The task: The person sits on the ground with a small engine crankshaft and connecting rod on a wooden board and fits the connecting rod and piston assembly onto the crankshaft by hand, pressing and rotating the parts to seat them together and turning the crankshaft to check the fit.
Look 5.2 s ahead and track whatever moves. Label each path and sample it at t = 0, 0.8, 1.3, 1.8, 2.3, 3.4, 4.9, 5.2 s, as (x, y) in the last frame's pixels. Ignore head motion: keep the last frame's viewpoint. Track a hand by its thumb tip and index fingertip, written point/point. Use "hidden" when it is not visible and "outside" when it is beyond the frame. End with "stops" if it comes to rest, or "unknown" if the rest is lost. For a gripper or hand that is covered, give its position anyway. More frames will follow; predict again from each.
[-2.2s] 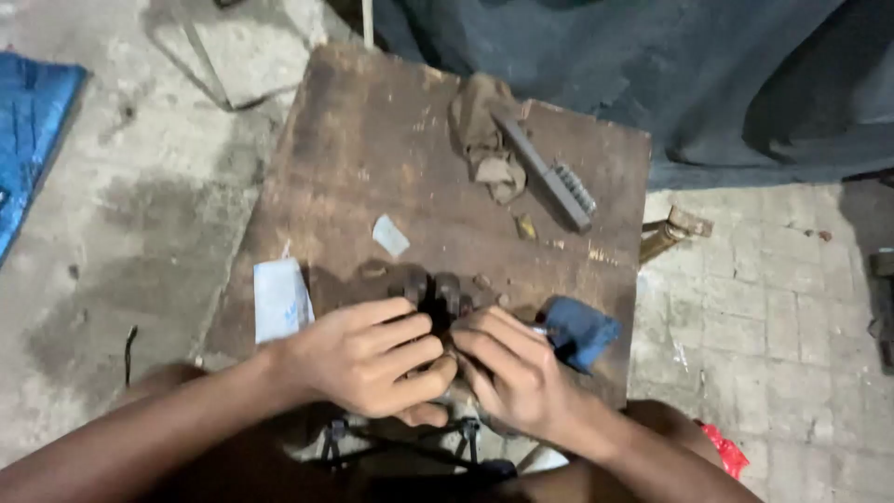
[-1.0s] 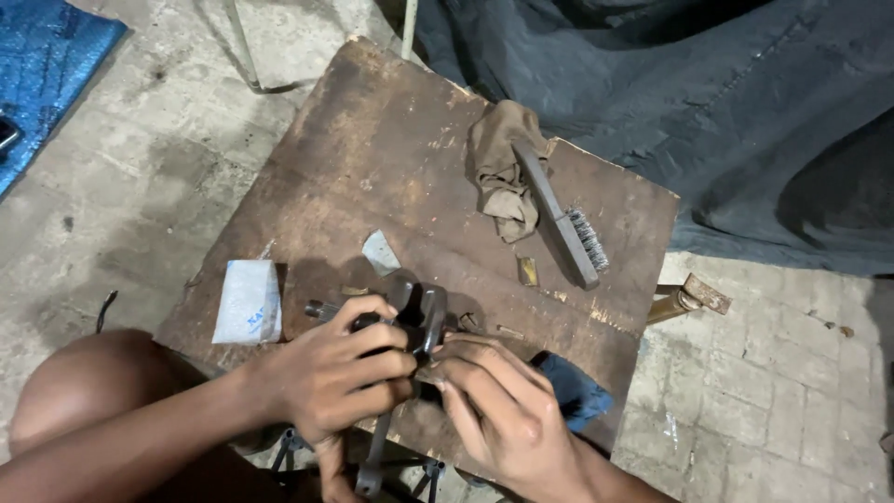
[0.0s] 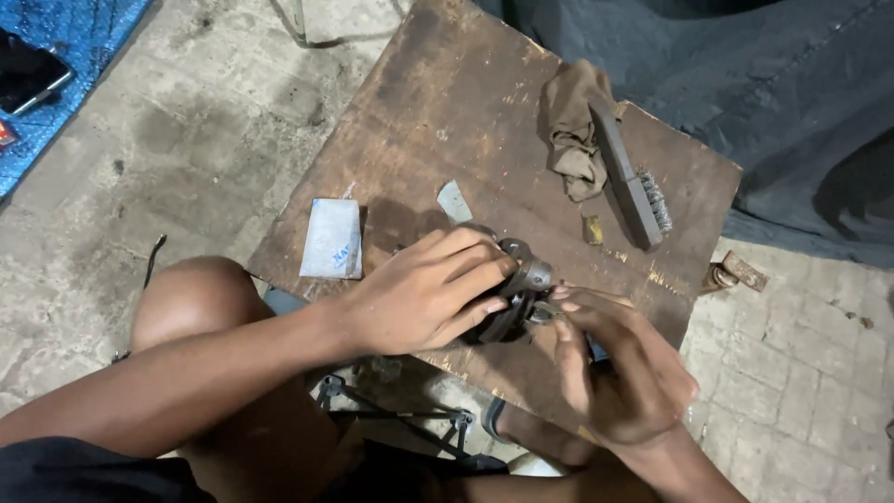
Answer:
steel crankshaft with connecting rod: (511, 286) (511, 289) (509, 299) (504, 265) stops
left hand: (498, 301)/(508, 268) (502, 305)/(513, 256) (497, 323)/(516, 287) (494, 301)/(526, 285) (496, 307)/(533, 290) (498, 312)/(524, 290) stops
right hand: (560, 324)/(574, 311) (560, 305)/(577, 295) (557, 299)/(568, 281) (552, 307)/(570, 283) (564, 300)/(573, 322) (566, 325)/(566, 316) (569, 319)/(578, 311) (558, 323)/(572, 306)

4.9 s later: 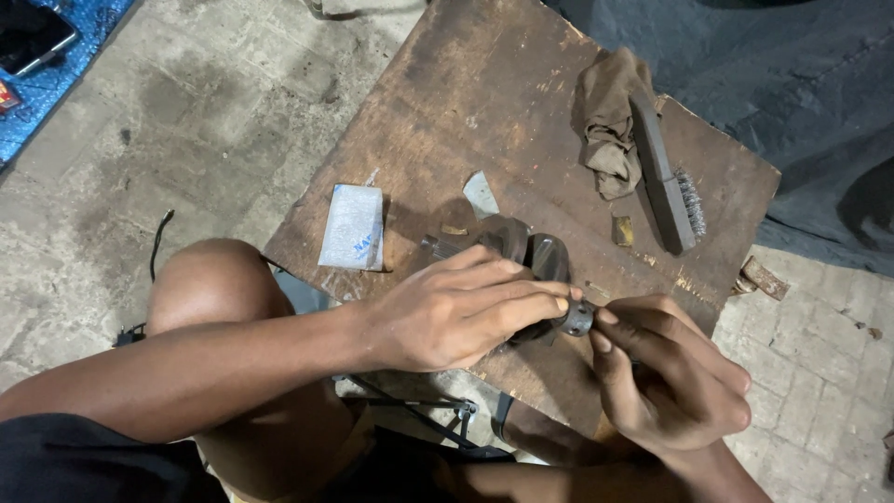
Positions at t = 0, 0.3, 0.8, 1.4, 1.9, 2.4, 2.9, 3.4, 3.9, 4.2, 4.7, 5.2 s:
right hand: (596, 330)/(606, 323) (583, 334)/(600, 317) (591, 333)/(590, 335) (580, 346)/(616, 320) (579, 346)/(590, 340) (584, 339)/(600, 333) (574, 345)/(585, 333) (609, 337)/(587, 342) (569, 337)/(561, 303) (553, 343)/(556, 330) (548, 342)/(551, 334) (552, 333)/(554, 324)

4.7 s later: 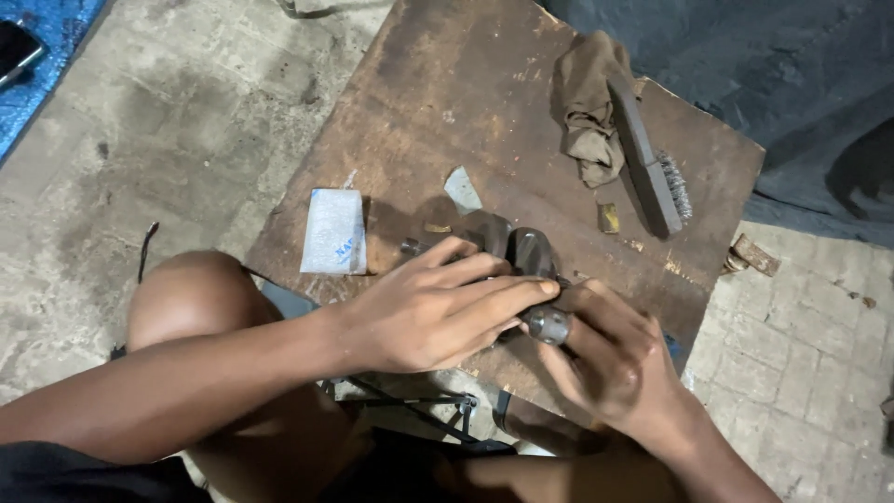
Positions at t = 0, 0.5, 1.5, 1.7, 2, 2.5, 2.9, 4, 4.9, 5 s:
steel crankshaft with connecting rod: (517, 261) (524, 262) (524, 260) (524, 260) (525, 262) (523, 263) (504, 274) (502, 276) (532, 268) (537, 276)
left hand: (503, 321)/(541, 281) (510, 326)/(543, 282) (511, 326)/(535, 279) (507, 323)/(538, 276) (502, 311)/(529, 286) (504, 314)/(526, 290) (273, 301)/(244, 294) (182, 349)/(173, 335) (551, 348)/(520, 259) (555, 323)/(526, 248)
right hand: (539, 336)/(540, 328) (542, 327)/(543, 318) (533, 329)/(538, 289) (538, 324)/(543, 291) (536, 318)/(543, 307) (528, 315)/(540, 301) (529, 312)/(536, 294) (532, 321)/(533, 296) (540, 319)/(549, 300) (545, 321)/(547, 297)

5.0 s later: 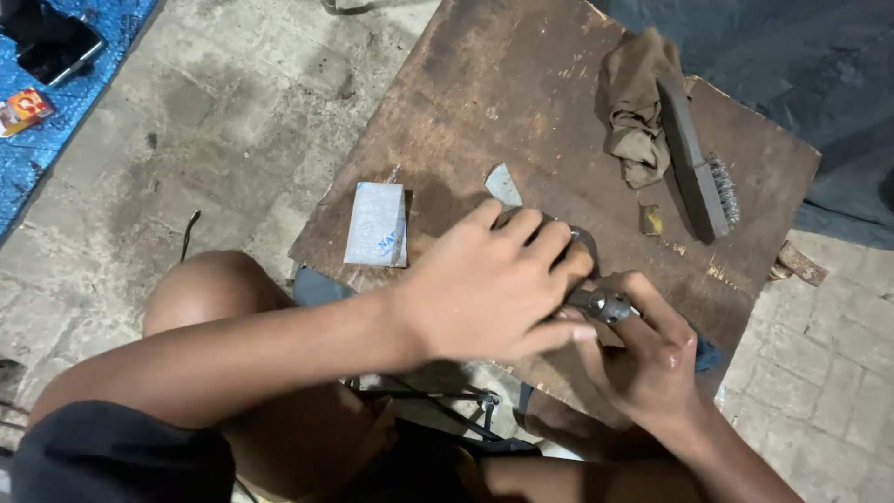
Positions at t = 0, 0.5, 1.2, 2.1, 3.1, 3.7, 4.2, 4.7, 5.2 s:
left hand: (589, 325)/(559, 248) (567, 304)/(547, 259) (566, 309)/(540, 266) (566, 309)/(542, 265) (563, 298)/(548, 251) (545, 314)/(542, 247) (523, 327)/(558, 249) (529, 306)/(566, 240) (524, 302)/(567, 244)
right hand: (574, 323)/(578, 299) (574, 315)/(577, 284) (570, 318)/(578, 290) (570, 319)/(579, 292) (589, 317)/(582, 308) (592, 305)/(597, 285) (602, 315)/(595, 300) (598, 307)/(592, 301) (592, 314)/(599, 324)

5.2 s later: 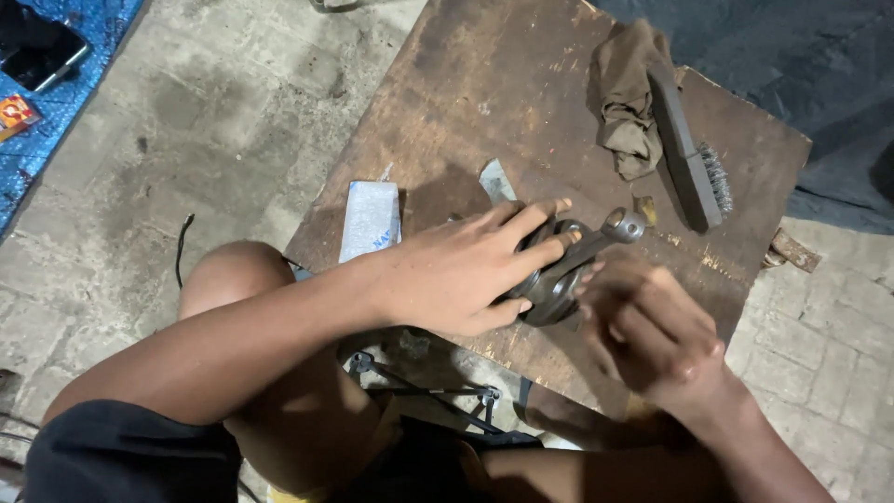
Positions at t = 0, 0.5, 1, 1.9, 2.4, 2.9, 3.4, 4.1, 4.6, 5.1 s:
small folded piece of sandpaper: hidden hidden hidden hidden hidden (611, 245) (600, 265) (598, 268) (603, 271) (604, 274)
right hand: (586, 304)/(593, 314) (570, 315)/(578, 328) (588, 285)/(590, 276) (573, 315)/(573, 301) (595, 296)/(581, 284) (615, 254)/(616, 249) (591, 278)/(597, 273) (581, 280)/(586, 276) (587, 281)/(594, 275) (586, 285)/(595, 288)

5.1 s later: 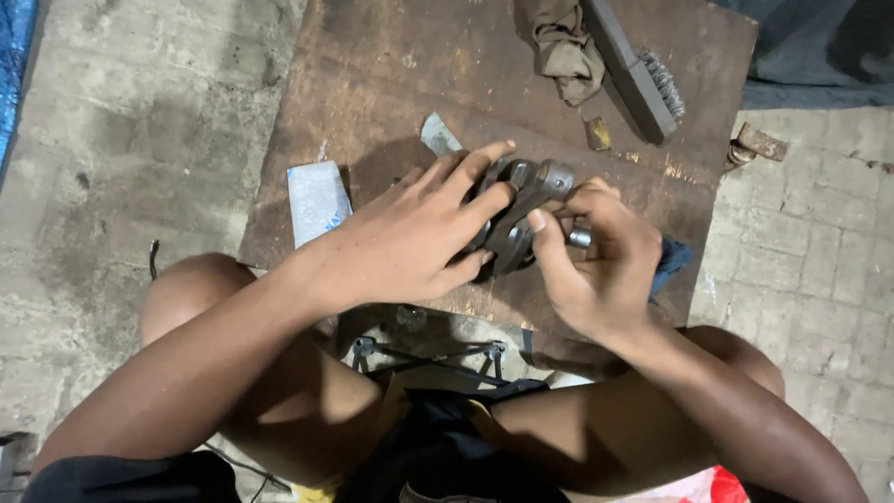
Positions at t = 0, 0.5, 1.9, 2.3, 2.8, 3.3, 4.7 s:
steel crankshaft with connecting rod: (508, 221) (511, 220) (512, 223) (502, 222) (493, 224) (491, 223) (544, 199)
small folded piece of sandpaper: (552, 208) (558, 211) hidden hidden hidden hidden (587, 194)
left hand: (474, 249)/(496, 191) (473, 249)/(495, 190) (476, 246)/(497, 188) (474, 245)/(511, 168) (467, 252)/(499, 192) (474, 255)/(495, 184) (511, 219)/(526, 198)
right hand: (536, 224)/(546, 225) (541, 225)/(551, 220) (554, 211)/(567, 222) (521, 209)/(530, 219) (507, 228)/(526, 239) (536, 190)/(523, 202) (597, 206)/(612, 188)

